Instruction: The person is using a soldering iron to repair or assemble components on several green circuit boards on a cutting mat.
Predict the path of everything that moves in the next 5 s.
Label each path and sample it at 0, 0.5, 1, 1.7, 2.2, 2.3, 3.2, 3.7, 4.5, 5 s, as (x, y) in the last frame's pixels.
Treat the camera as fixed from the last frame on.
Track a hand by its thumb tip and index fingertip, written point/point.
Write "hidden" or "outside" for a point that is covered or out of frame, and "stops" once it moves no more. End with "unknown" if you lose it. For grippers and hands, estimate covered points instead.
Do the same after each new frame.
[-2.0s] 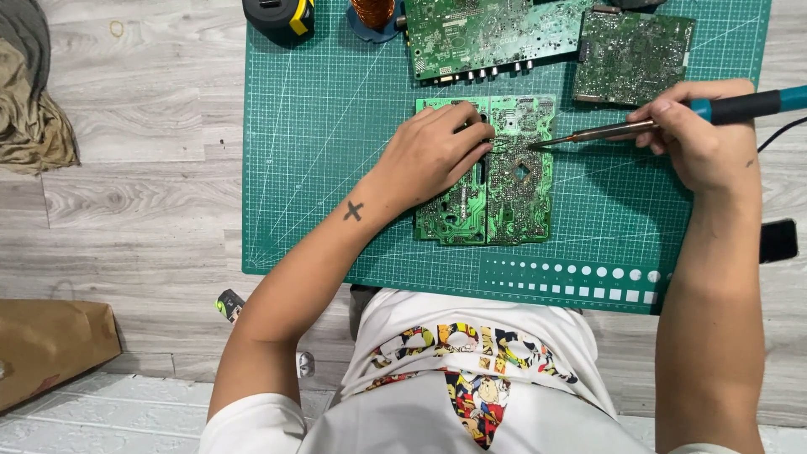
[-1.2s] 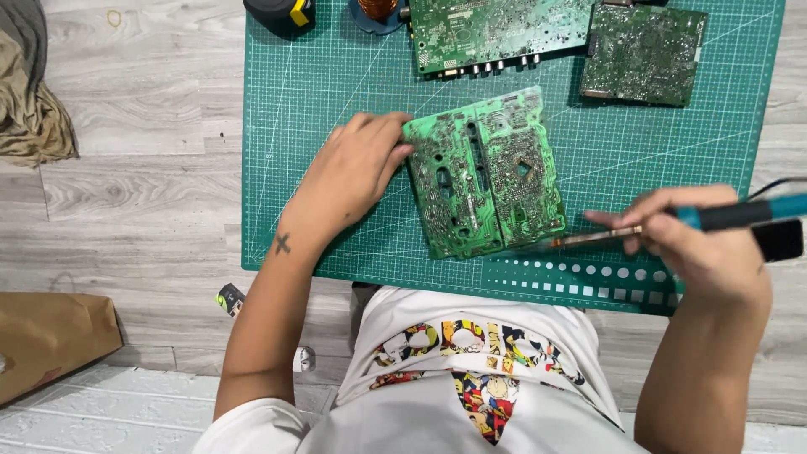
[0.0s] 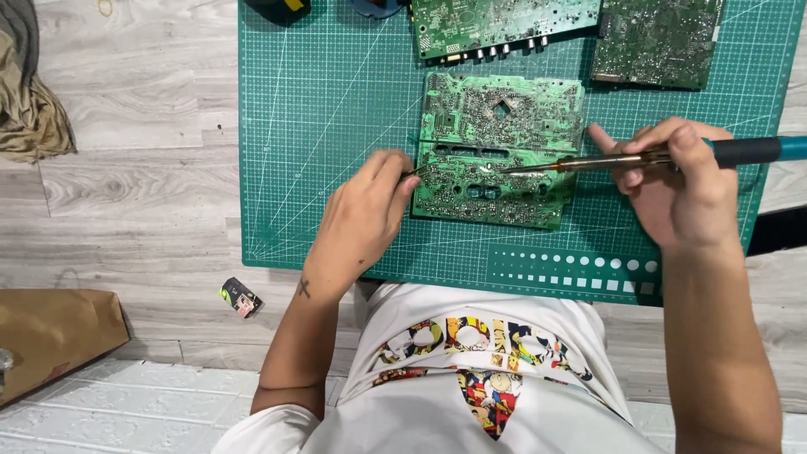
soldering iron with teal and black handle: (709, 153) (705, 187) (706, 193) (698, 191) (694, 194) (705, 192) (717, 156) (729, 148) (722, 111) (715, 107)
thin curved black tweezers: (411, 173) (486, 167) (491, 168) (492, 171) (490, 171) (490, 174) (503, 148) (519, 148) (502, 116) hidden
left hand: (412, 179)/(405, 180) (478, 179)/(483, 174) (495, 189)/(489, 177) (498, 189)/(495, 181) (493, 188)/(493, 179) (490, 186)/(490, 173) (508, 139)/(482, 144) (517, 143)/(499, 141) (504, 120)/(501, 108) (510, 126)/(507, 111)
right hand: (675, 130)/(637, 152) (663, 163)/(641, 183) (660, 165)/(644, 188) (653, 168)/(639, 185) (650, 173)/(634, 187) (661, 170)/(642, 187) (667, 130)/(655, 152) (679, 121)/(664, 144) (669, 83)/(657, 112) (660, 84)/(643, 112)

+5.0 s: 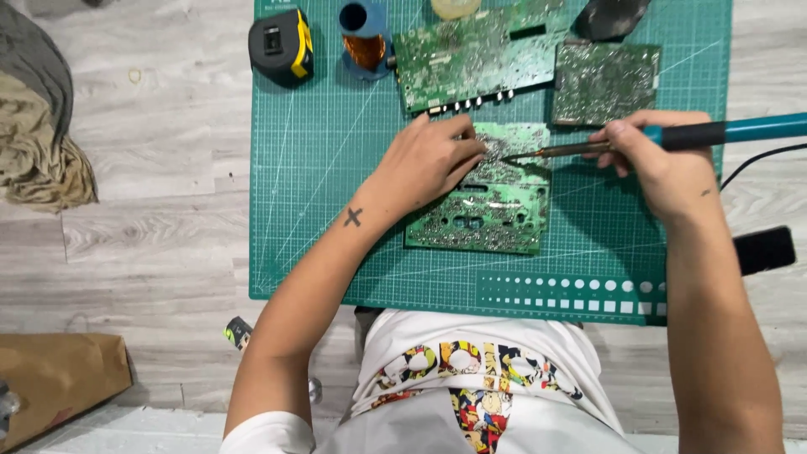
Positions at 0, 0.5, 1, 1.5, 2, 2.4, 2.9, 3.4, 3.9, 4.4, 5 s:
soldering iron with teal and black handle: (653, 139) (665, 136) (667, 136) (669, 136) (668, 138) (661, 138) (656, 139) (657, 137) (657, 137) (656, 136) (641, 148)
thin curved black tweezers: hidden hidden hidden hidden hidden hidden hidden (477, 150) (476, 151) (450, 133) (443, 132)
left hand: (485, 161)/(482, 149) (479, 159)/(480, 156) (477, 160)/(479, 156) (481, 164)/(479, 154) (482, 160)/(476, 158) (482, 161)/(476, 155) (482, 163)/(477, 156) (478, 159)/(475, 150) (471, 159)/(471, 149) (456, 139)/(451, 131) (438, 135)/(435, 132)
right hand: (606, 122)/(597, 145) (601, 123)/(591, 143) (606, 127)/(592, 142) (609, 124)/(596, 141) (617, 124)/(607, 147) (614, 125)/(607, 146) (610, 123)/(601, 146) (612, 122)/(602, 142) (611, 123)/(603, 142) (611, 123)/(602, 141) (597, 143)/(588, 159)

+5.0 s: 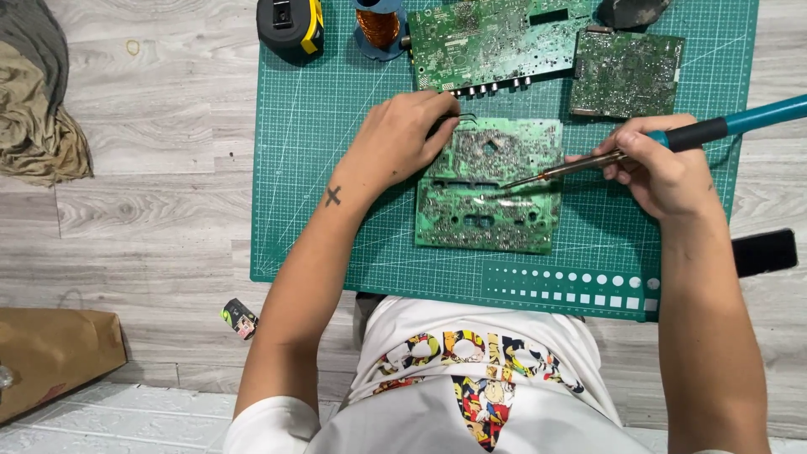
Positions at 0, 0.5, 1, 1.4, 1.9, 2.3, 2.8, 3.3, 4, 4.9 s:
soldering iron with teal and black handle: (662, 143) (670, 142) (653, 141) (651, 142) (651, 143) (648, 142) (660, 142) (677, 140) (669, 139) (650, 167)
green circuit board with slots and diamond cutout: (489, 184) (499, 206) (498, 204) (498, 204) (498, 204) (498, 204) (498, 204) (498, 204) (498, 204) (482, 191)
thin curved black tweezers: (459, 117) (470, 137) (474, 152) (473, 154) (474, 153) (473, 154) (470, 153) (476, 150) (483, 152) hidden
left hand: (453, 120)/(450, 117) (465, 140)/(463, 136) (473, 155)/(469, 149) (471, 155)/(470, 152) (471, 157)/(469, 151) (471, 158)/(469, 152) (469, 155)/(468, 149) (475, 153)/(473, 145) (481, 156)/(477, 151) (388, 227)/(399, 150)
right hand: (616, 135)/(605, 152) (625, 135)/(617, 153) (608, 126)/(595, 142) (606, 129)/(593, 142) (604, 129)/(592, 143) (601, 130)/(590, 143) (612, 126)/(600, 141) (632, 124)/(622, 139) (623, 124)/(610, 140) (607, 180)/(595, 185)

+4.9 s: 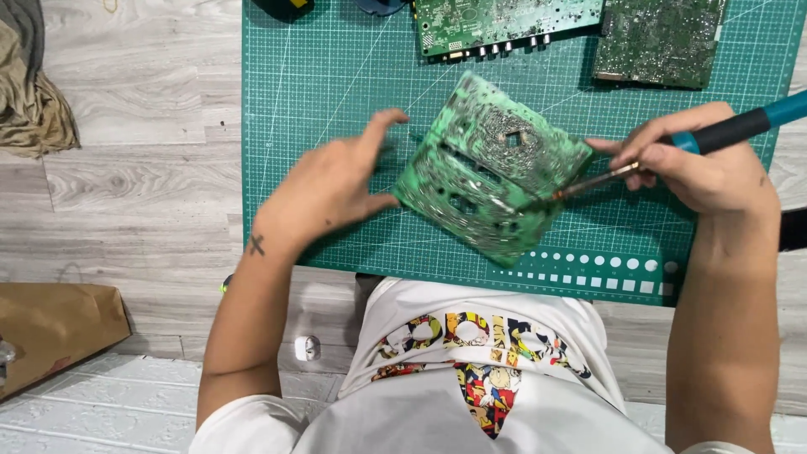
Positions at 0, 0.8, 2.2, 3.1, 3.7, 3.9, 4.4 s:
soldering iron with teal and black handle: (686, 145) (707, 111) (702, 114) (699, 112) (738, 102) stops
green circuit board with slots and diamond cutout: (493, 169) (482, 174) (482, 174) (482, 174) (482, 174) (482, 174) (480, 185)
thin curved black tweezers: hidden (478, 117) (497, 139) (500, 140) (494, 130) (485, 111) (500, 122)
left hand: (389, 207)/(401, 122) (475, 120)/(460, 116) (497, 143)/(492, 131) (498, 144)/(494, 135) (494, 133)/(488, 122) (484, 111)/(480, 100) (498, 123)/(494, 112)
right hand: (635, 158)/(620, 164) (655, 93)/(638, 111) (651, 99)/(634, 116) (645, 99)/(632, 116) (689, 82)/(669, 98) (699, 75)/(677, 95) (690, 80)/(676, 103)

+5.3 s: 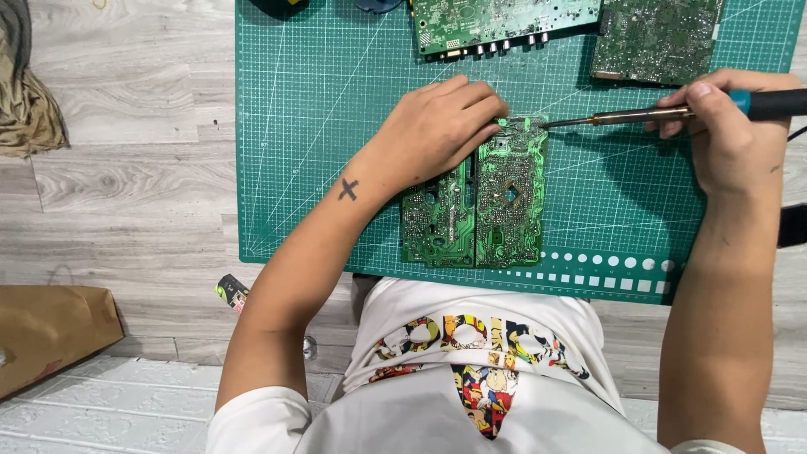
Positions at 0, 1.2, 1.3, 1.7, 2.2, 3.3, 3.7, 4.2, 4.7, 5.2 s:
soldering iron with teal and black handle: (739, 105) (741, 104) (741, 106) (719, 118) (660, 121) (707, 120) stops
left hand: (498, 124)/(494, 116) (494, 125)/(490, 117) (494, 125)/(490, 117) (492, 126)/(488, 119) (491, 126)/(486, 119) (490, 137)/(487, 128) (492, 140)/(488, 130) (494, 144)/(492, 134) (498, 143)/(496, 135) (499, 144)/(500, 134)
right hand: (686, 83)/(674, 105) (700, 70)/(686, 102) (700, 71)/(687, 101) (658, 75)/(653, 118) (595, 92)/(629, 120) (656, 104)/(639, 118) (653, 103)/(637, 122) (650, 113)/(638, 126) (655, 106)/(641, 124) (656, 105)/(644, 126)

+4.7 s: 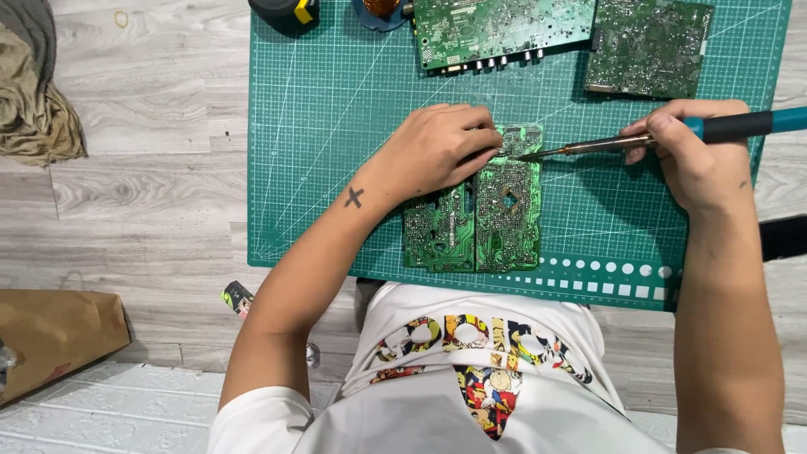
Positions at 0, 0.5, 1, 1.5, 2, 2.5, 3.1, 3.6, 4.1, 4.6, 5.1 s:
soldering iron with teal and black handle: (695, 130) (694, 130) (693, 129) (692, 128) (692, 129) (693, 129) (696, 129) (701, 142) (723, 201) (683, 193) (637, 167)
thin curved black tweezers: (498, 151) (500, 153) (497, 147) (497, 146) (497, 145) (498, 145) (497, 145) (453, 134) hidden hidden hidden
left hand: (497, 151)/(495, 144) (498, 152)/(499, 142) (495, 146)/(494, 137) (496, 145)/(494, 138) (496, 142)/(493, 138) (499, 143)/(497, 137) (496, 144)/(495, 137) (457, 140)/(451, 134) (378, 172)/(382, 163) (398, 195)/(394, 151) (408, 228)/(375, 180)
right hand: (646, 116)/(634, 134) (648, 116)/(637, 136) (647, 116)/(635, 134) (646, 116)/(633, 134) (643, 117)/(630, 134) (643, 118)/(627, 132) (646, 118)/(637, 137) (650, 130)/(633, 144) (671, 163)/(656, 175) (625, 164)/(632, 174) (579, 139)/(586, 151)

